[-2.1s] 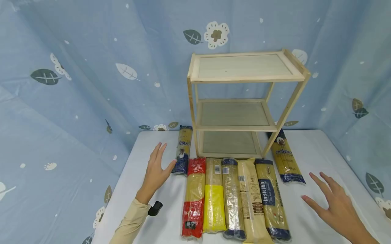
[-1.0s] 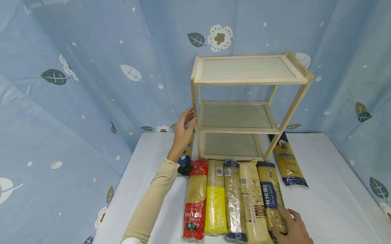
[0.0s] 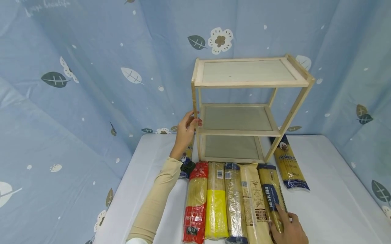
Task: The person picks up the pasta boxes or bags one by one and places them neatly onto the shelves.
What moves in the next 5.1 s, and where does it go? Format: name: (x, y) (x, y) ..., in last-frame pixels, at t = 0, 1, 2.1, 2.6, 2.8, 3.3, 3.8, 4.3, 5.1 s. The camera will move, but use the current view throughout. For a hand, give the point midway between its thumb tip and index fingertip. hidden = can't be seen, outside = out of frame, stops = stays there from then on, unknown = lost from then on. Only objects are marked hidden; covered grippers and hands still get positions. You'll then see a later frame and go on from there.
La Sicilia spaghetti bag with navy label: (273, 201) (292, 196) (323, 167) (315, 129) (312, 113) (303, 72) (276, 66) stops
right hand: (276, 218) (303, 213) (355, 182) unknown

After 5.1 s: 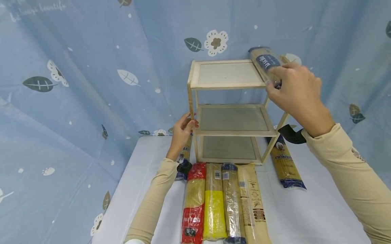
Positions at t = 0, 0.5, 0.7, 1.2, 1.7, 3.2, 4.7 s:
right hand: (270, 75) (272, 83) (275, 92) (277, 124) (273, 151) (285, 166) (280, 169)

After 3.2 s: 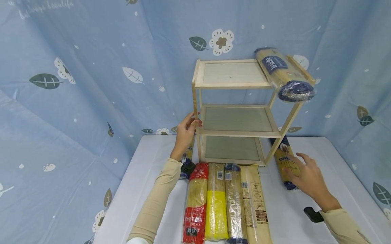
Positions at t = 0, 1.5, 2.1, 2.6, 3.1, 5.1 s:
Ankara blue and gold spaghetti bag: (287, 163) (287, 160) (291, 161) (303, 164) (316, 160) hidden
right hand: (288, 166) (283, 170) (290, 168) (303, 171) (317, 167) unknown

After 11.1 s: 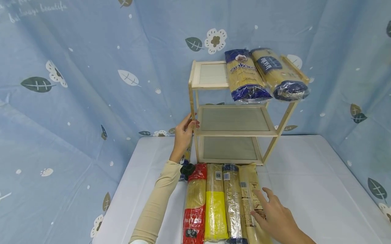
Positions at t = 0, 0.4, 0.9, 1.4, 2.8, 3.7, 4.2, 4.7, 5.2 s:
cream spaghetti bag with brown print: (252, 203) (252, 203) (251, 201) (252, 201) (256, 195) (237, 189) (224, 177) (219, 102) (217, 80)
right hand: (251, 204) (247, 218) (246, 218) (247, 217) (263, 204) (255, 200) (251, 190) unknown

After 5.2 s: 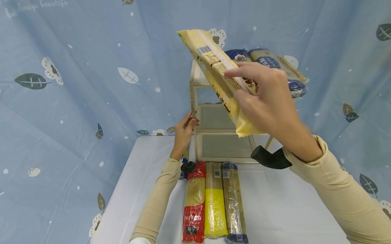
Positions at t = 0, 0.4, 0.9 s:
cream spaghetti bag with brown print: (222, 77) (219, 62) (212, 68)
right hand: (235, 80) (223, 58) (215, 65)

